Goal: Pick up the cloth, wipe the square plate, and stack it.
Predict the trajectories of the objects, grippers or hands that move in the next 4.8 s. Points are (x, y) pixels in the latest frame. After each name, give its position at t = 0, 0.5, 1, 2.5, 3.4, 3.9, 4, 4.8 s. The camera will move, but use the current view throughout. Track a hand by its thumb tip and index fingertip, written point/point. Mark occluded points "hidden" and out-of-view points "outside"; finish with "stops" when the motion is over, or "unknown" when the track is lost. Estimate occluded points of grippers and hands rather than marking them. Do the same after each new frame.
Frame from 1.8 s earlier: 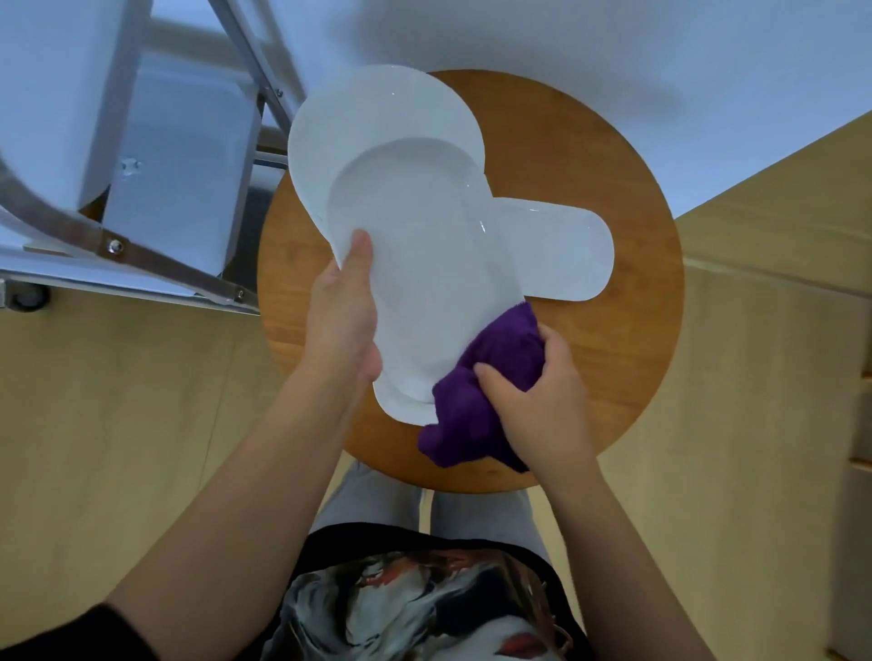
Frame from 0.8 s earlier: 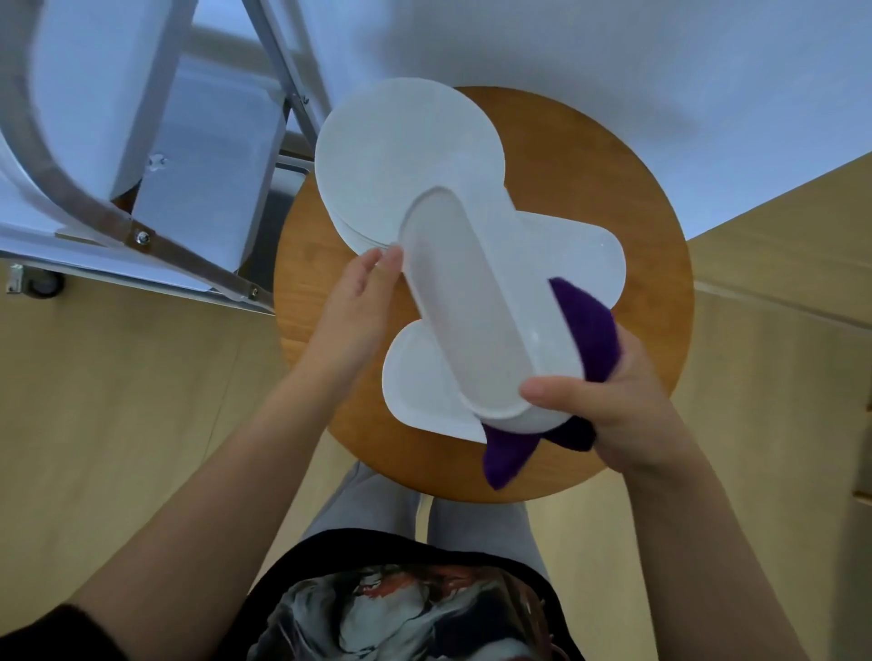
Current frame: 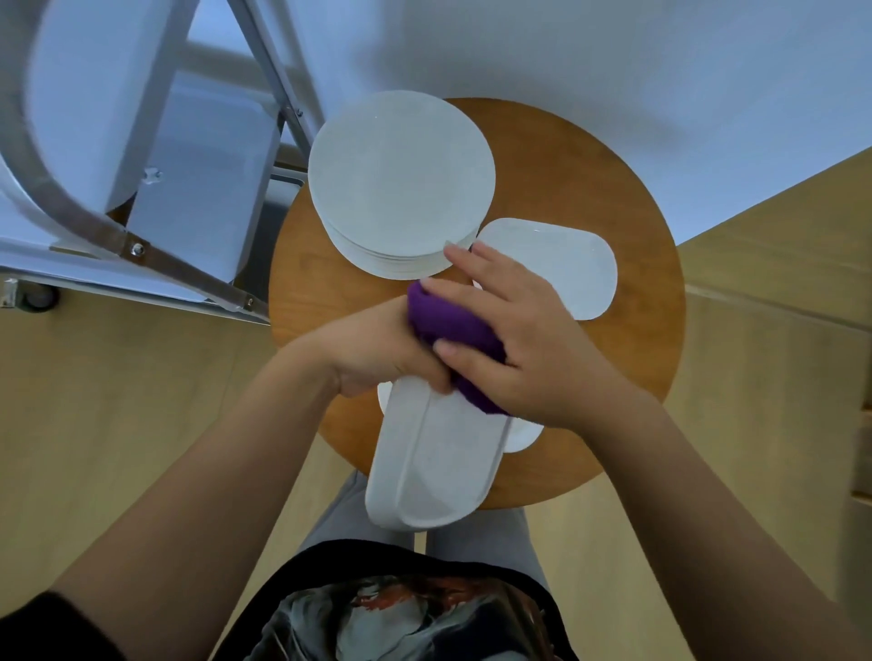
purple cloth: (456, 334) (520, 373) (566, 381) (556, 426) (694, 362) (641, 345) (632, 349) (595, 361)
white rounded rectangular plate: (439, 416) (433, 353) (454, 386) (465, 284) (634, 310) (568, 266) (557, 267) (545, 265)
left hand: (453, 387)/(488, 343) (409, 321)/(431, 276) (404, 285)/(450, 326) (375, 244)/(426, 238) (668, 321)/(649, 307) (514, 292)/(482, 254) (507, 290)/(471, 259) (414, 321)/(383, 325)
right hand: (434, 339)/(422, 271) (485, 335)/(494, 289) (510, 379)/(504, 332) (558, 375)/(545, 381) (681, 292)/(648, 312) (631, 288)/(621, 307) (614, 291)/(610, 314) (612, 301)/(607, 324)

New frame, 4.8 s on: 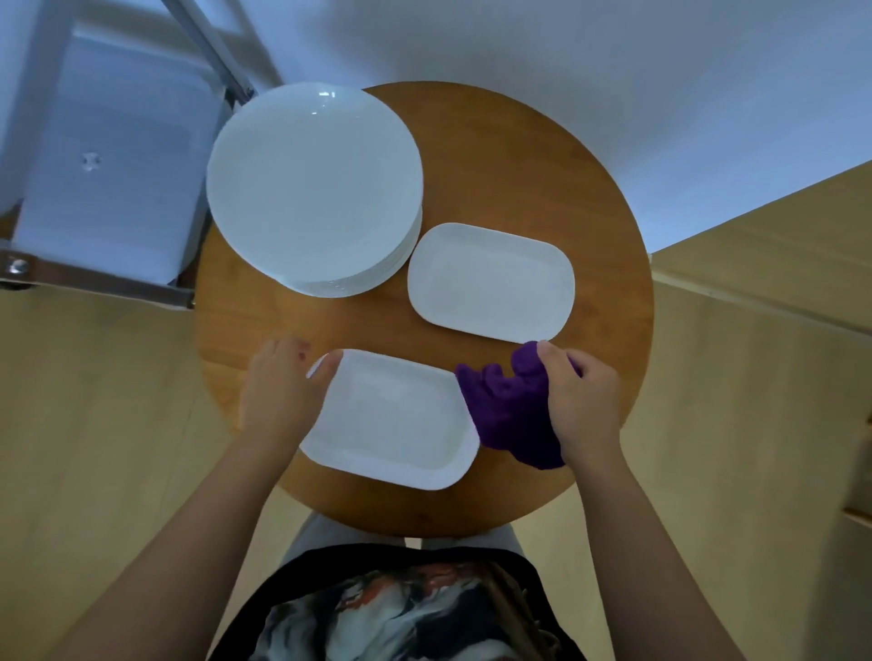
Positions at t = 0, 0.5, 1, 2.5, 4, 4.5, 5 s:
purple cloth: (515, 409) (426, 421) (427, 398) (371, 443) (419, 471) (462, 486) (743, 535)
white rounded rectangular plate: (390, 418) (391, 414) (392, 401) (398, 424) (435, 356) (460, 336) (266, 312)
left hand: (333, 346)/(305, 346) (313, 383)/(296, 400) (298, 334)/(329, 348) (317, 326)/(346, 380) (211, 318)/(285, 301) (274, 432)/(311, 364) (51, 358)/(101, 273)
right hand: (542, 341)/(531, 369) (415, 425)/(465, 388) (395, 379)/(455, 376) (294, 467)/(355, 369) (415, 416)/(406, 411) (454, 433)/(434, 427) unknown

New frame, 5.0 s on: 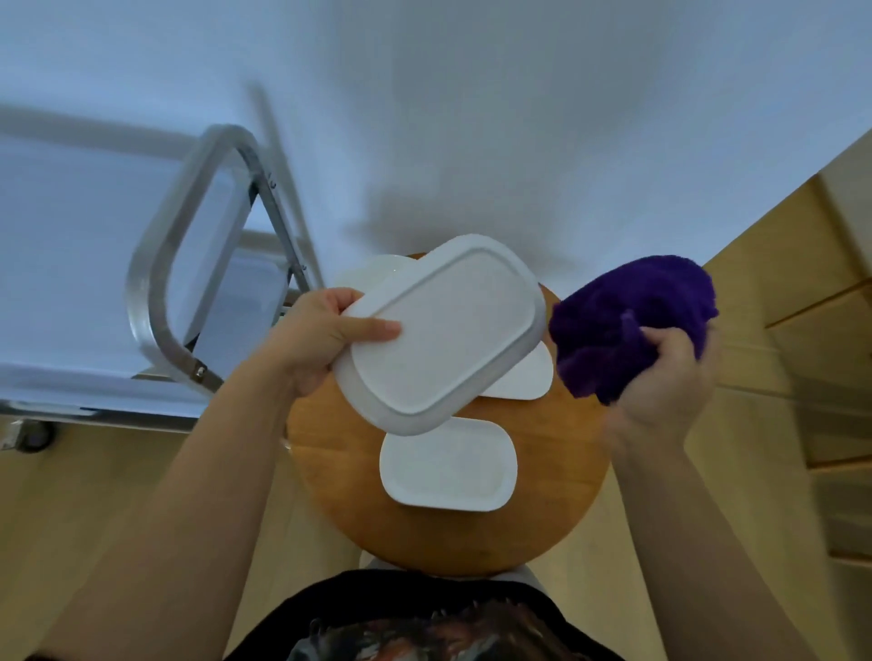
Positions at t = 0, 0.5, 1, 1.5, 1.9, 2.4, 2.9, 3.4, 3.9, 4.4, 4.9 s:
purple cloth: (629, 324) (465, 399) (538, 384) (548, 368) (552, 356) (597, 352) (588, 322) (487, 381) (646, 426) (600, 395) (550, 425)
white rounded rectangular plate: (439, 334) (420, 431) (440, 397) (488, 341) (452, 327) (483, 340) (499, 321) (509, 313) (598, 349) (530, 363) (495, 362)
left hand: (401, 332)/(391, 314) (429, 410)/(454, 380) (400, 393)/(409, 352) (447, 343)/(452, 325) (424, 260)/(437, 244) (395, 238)/(444, 257) (447, 278)/(470, 274) (447, 280)/(466, 293) (606, 391)/(619, 378) (477, 429)/(507, 403) (449, 405)/(456, 382)
right hand: (638, 329)/(664, 302) (435, 462)/(431, 318) (526, 349)/(540, 303) (526, 323)/(535, 308) (513, 323)/(533, 287) (580, 304)/(600, 289) (599, 275)/(663, 248) (488, 381)/(475, 343) (655, 311)/(605, 351) (578, 370)/(578, 368) (539, 386)/(541, 392)

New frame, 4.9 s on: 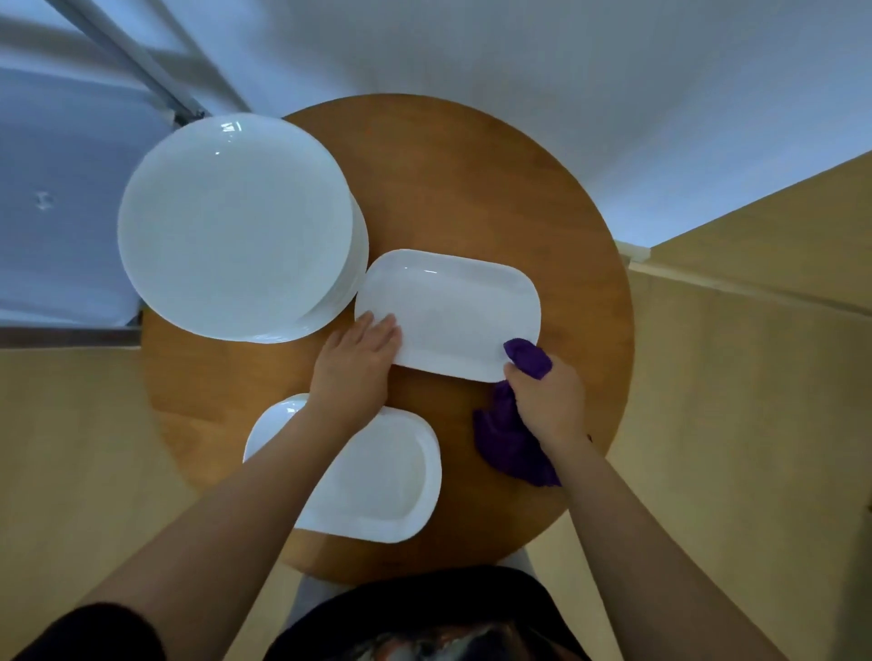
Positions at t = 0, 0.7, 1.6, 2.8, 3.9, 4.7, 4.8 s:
purple cloth: (512, 425) (479, 478) (400, 439) (322, 523) outside outside (75, 649)
white rounded rectangular plate: (354, 472) (354, 472) (335, 451) (285, 486) outside outside outside
left hand: (368, 376)/(388, 337) (269, 434)/(252, 431) (246, 412)/(255, 415) (101, 415)/(212, 401) unknown
right hand: (512, 360)/(513, 371) (495, 408)/(500, 420) (364, 436)/(454, 427) (331, 555)/(342, 494) unknown

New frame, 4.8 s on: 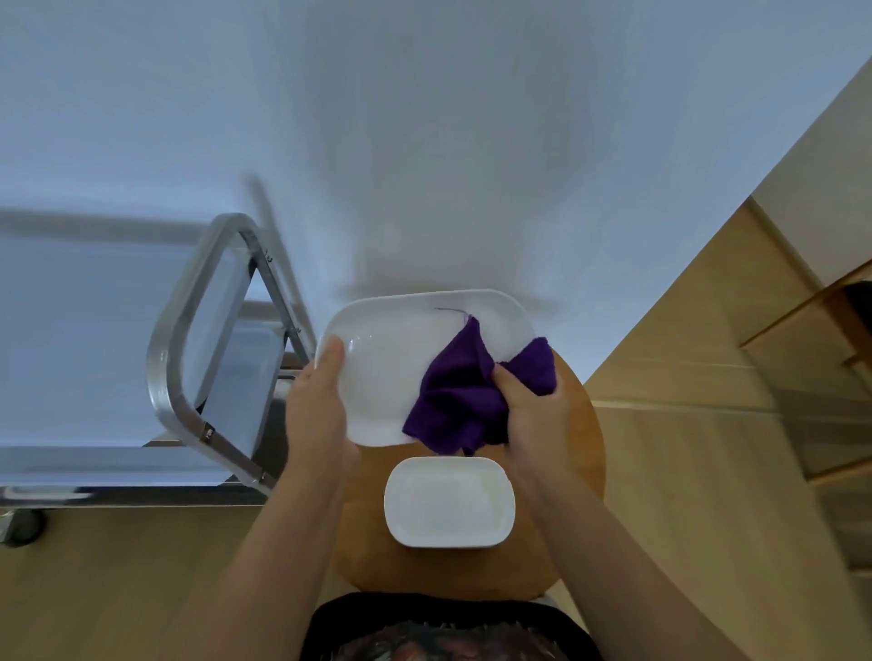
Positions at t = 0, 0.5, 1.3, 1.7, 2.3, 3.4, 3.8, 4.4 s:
purple cloth: (470, 393) (488, 374) (530, 419) (515, 403) (473, 395) (379, 418) (472, 442) (451, 364)
white rounded rectangular plate: (429, 368) (443, 402) (453, 385) (451, 384) (481, 374) (466, 349) (472, 334) (479, 351)
left hand: (331, 330)/(345, 342) (432, 283)/(449, 312) (384, 304)/(402, 328) (373, 317)/(389, 333) (404, 319)/(438, 335) (543, 400)/(506, 327) (467, 357)/(454, 346) (420, 331)/(443, 338)
right hand: (484, 363)/(513, 349) (476, 321)/(498, 298) (515, 374)/(531, 358) (527, 356)/(549, 359) (429, 352)/(437, 330) (497, 347)/(467, 348) (495, 341)/(491, 338) (403, 388)/(437, 313)

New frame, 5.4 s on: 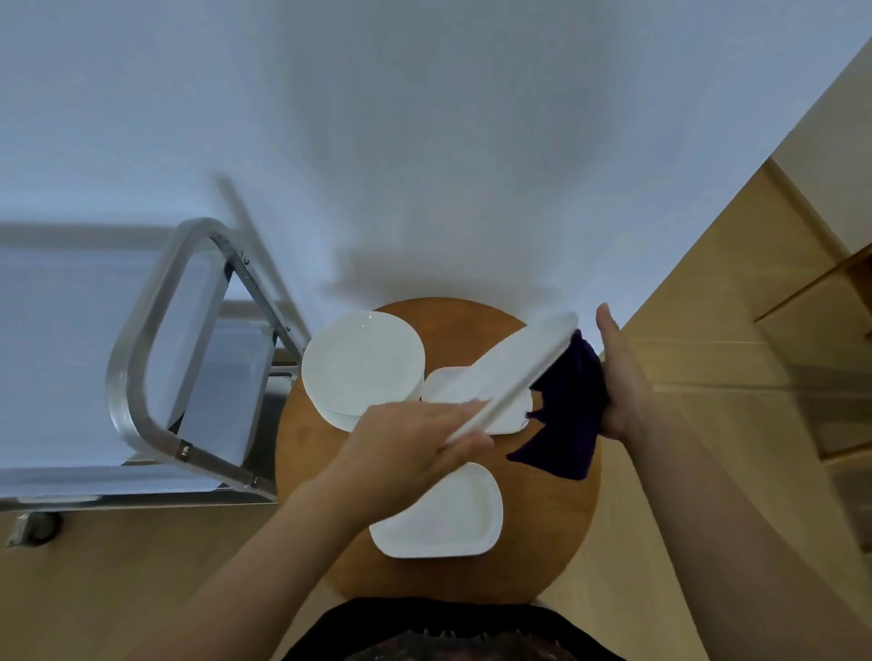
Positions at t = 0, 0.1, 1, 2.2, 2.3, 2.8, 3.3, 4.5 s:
purple cloth: (568, 409) (591, 408) (546, 402) (561, 440) (556, 434) (506, 477) (507, 490) (508, 491)
white rounded rectangular plate: (504, 375) (513, 400) (480, 397) stops
left hand: (496, 424)/(492, 408) (506, 467)/(514, 434) (455, 426)/(425, 412) (472, 430)/(428, 406) (462, 435)/(428, 409) (376, 499)/(362, 520) (367, 499)/(361, 515) (380, 474)/(381, 496)
right hand: (586, 304)/(537, 351) (567, 328)/(547, 358) (525, 394)/(540, 375) (549, 430)/(559, 435) (551, 433)/(557, 437) (494, 459)/(495, 455) (497, 467)/(507, 460) (502, 470)/(507, 463)

